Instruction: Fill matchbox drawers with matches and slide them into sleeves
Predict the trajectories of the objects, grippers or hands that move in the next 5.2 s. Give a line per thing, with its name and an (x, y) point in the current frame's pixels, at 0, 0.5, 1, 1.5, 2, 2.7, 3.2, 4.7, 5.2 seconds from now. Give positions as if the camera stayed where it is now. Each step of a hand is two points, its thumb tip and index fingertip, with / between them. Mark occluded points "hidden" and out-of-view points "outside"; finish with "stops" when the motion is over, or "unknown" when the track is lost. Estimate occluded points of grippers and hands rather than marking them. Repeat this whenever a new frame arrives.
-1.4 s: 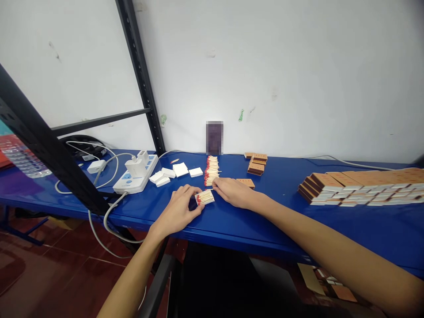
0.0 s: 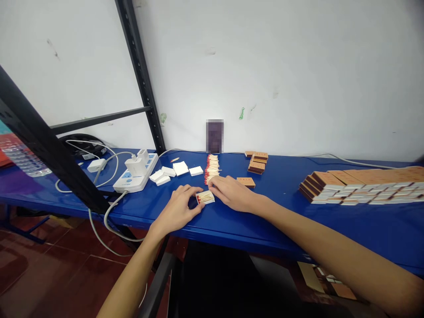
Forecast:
right hand: (211, 188)/(211, 192) (217, 189)/(210, 192) (216, 190)/(217, 193) (215, 186)/(215, 190) (216, 182)/(214, 186) (216, 186)/(215, 189) (214, 187)/(216, 190) (214, 182)/(215, 183) (215, 185)/(216, 188)

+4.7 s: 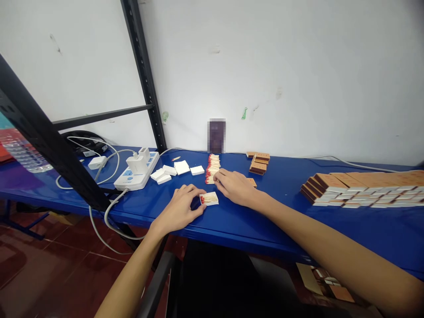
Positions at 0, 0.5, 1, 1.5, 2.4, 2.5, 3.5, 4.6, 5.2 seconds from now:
left hand: (205, 205)/(209, 195) (205, 205)/(208, 195) (204, 204)/(208, 194) (204, 205)/(207, 194) (204, 203)/(206, 194) (203, 203)/(205, 193) (205, 204)/(208, 193) (205, 207)/(213, 195) (203, 203)/(204, 187)
right hand: (215, 182)/(215, 183) (216, 185)/(217, 188) (212, 194)/(213, 198) (217, 182)/(217, 184) (218, 185)/(220, 189) (215, 190)/(218, 194) (212, 187)/(210, 189) (216, 183)/(216, 186) (213, 190)/(213, 193)

